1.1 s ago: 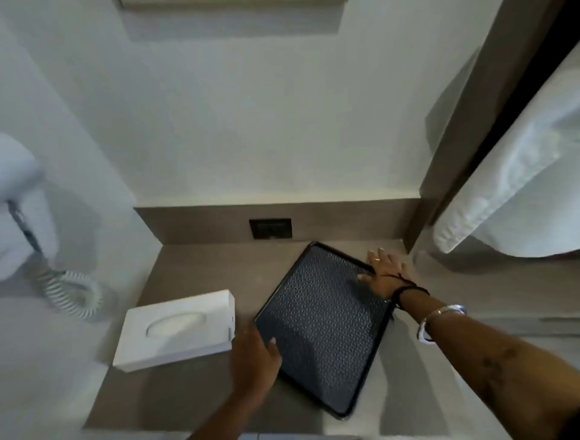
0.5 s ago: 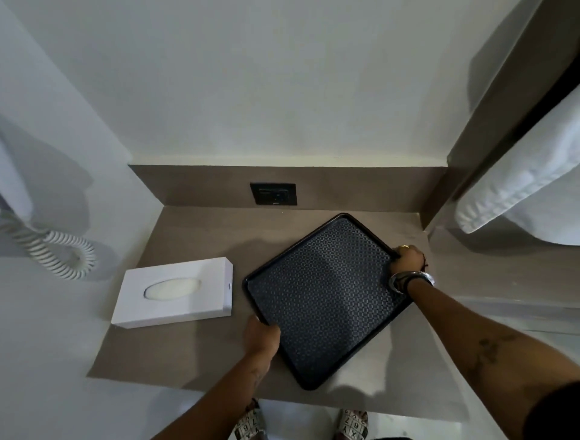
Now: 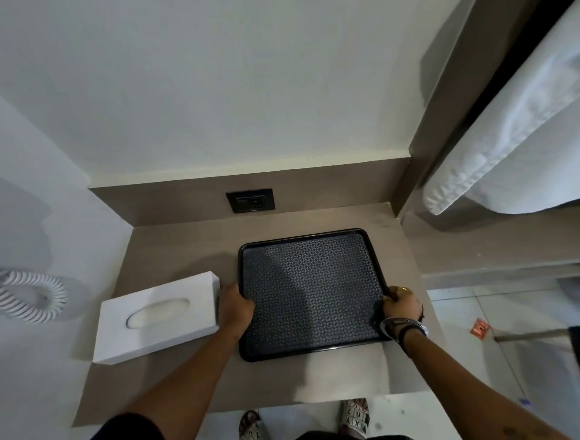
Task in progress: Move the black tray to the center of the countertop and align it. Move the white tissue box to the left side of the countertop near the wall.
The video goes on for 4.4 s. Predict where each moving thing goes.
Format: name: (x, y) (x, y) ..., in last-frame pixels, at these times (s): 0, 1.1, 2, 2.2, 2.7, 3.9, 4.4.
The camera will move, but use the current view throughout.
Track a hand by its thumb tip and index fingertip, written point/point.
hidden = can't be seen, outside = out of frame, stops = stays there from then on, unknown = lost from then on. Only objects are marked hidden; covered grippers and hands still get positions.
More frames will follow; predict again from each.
black textured tray: (312, 292) (311, 282) (305, 253) stops
white tissue box: (159, 317) (159, 317) (159, 317) (159, 317) (159, 317) (133, 275) (128, 273)
left hand: (245, 300)/(251, 303) (299, 361)/(278, 325) (291, 319)/(272, 286) (283, 314)/(264, 281) (181, 338)/(169, 276) (164, 282)/(108, 271) (169, 285)/(127, 266)
right hand: (387, 300)/(386, 294) (316, 362)/(333, 322) (309, 316)/(325, 283) (300, 324)/(315, 288) (223, 387)/(227, 336) (217, 382)/(225, 333) (219, 378)/(225, 331)

